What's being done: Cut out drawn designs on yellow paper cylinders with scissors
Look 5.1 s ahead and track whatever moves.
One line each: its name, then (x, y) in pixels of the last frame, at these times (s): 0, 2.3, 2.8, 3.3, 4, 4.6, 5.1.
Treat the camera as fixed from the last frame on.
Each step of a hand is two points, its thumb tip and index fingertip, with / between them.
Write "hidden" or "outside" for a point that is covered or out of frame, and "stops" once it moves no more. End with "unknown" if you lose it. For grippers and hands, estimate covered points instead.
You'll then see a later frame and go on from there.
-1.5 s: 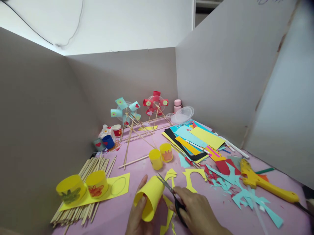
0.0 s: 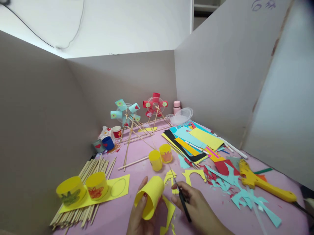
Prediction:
black-handled scissors: (180, 192) (174, 196) (175, 197) (175, 197) (175, 191) (173, 194) (171, 199)
yellow paper cylinder with pink flower: (150, 196) hidden hidden (158, 202) (151, 200) (149, 197) (148, 194)
right hand: (170, 198)/(172, 193) (171, 208)/(169, 202) (171, 209)/(170, 203) (164, 228)/(167, 186) (173, 205)/(170, 195) (172, 207)/(169, 200) (168, 213)/(166, 193)

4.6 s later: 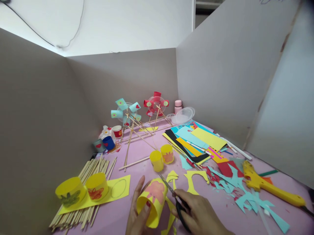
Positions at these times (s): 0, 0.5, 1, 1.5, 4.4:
black-handled scissors: (176, 196) (173, 201) (185, 186) (185, 188) (188, 192)
yellow paper cylinder with pink flower: (150, 199) (149, 196) (133, 182) (143, 166) (142, 171)
right hand: (174, 210)/(171, 202) (171, 216)/(168, 195) (184, 176)/(178, 185) (183, 179)/(177, 189) (189, 184)/(181, 188)

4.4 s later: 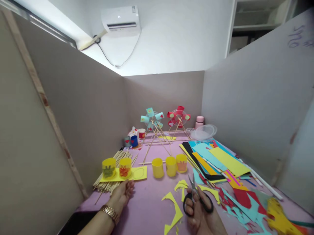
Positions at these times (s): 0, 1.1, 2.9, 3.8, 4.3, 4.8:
black-handled scissors: (195, 195) (194, 197) (170, 213) (172, 214) (174, 213) (177, 210)
yellow paper cylinder with green flower: (109, 168) (135, 180) (149, 193) (150, 195) (153, 197) (156, 198)
yellow paper cylinder with red flower: (125, 168) (151, 182) (175, 181) (176, 182) (181, 187) (185, 189)
yellow card with drawn circle: (139, 173) (170, 196) (187, 185) (189, 184) hidden hidden
right hand: (197, 187)/(189, 191) (185, 193)/(186, 194) (166, 218)/(168, 231) (166, 222)/(174, 231) (169, 217)/(168, 228) (172, 212)/(169, 227)

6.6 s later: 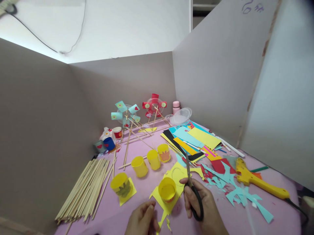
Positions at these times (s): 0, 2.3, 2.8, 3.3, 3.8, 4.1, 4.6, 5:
black-handled scissors: (190, 185) hidden hidden (169, 201) (172, 201) (172, 200) (175, 193) (194, 177)
yellow paper cylinder with red flower: (167, 191) (140, 191) (143, 192) (147, 193) (149, 192) (151, 192) (144, 188) (152, 176)
yellow card with drawn circle: (179, 175) (161, 170) (165, 174) (170, 178) (172, 181) (172, 181) (173, 185) (175, 193)
left hand: (158, 202)/(159, 206) (143, 189)/(144, 184) (145, 191)/(147, 188) (148, 192)/(152, 192) (153, 196)/(154, 194) (152, 196)/(153, 194) (145, 191)/(146, 192) (144, 186)/(145, 185)

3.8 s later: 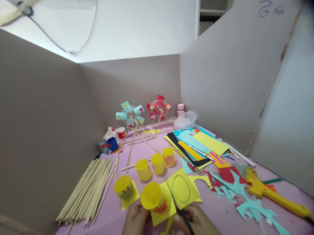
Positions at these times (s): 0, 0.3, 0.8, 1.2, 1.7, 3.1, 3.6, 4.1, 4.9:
black-handled scissors: (179, 210) (179, 209) (182, 201) (204, 186) (205, 185) hidden (198, 156) (175, 182) (185, 172)
yellow paper cylinder with red flower: (156, 198) (157, 198) (149, 194) (157, 181) (150, 185) stops
yellow card with drawn circle: (182, 189) (182, 189) (183, 194) (187, 203) (192, 202) hidden (205, 151) stops
left hand: (159, 203)/(159, 200) (158, 203)/(159, 201) (150, 197)/(151, 198) (149, 191)/(149, 190) (172, 205)/(174, 214) unknown
right hand: (169, 224)/(167, 220) (169, 221)/(171, 229) (175, 203)/(174, 209) (196, 182)/(196, 191) (199, 181)/(197, 187) unknown

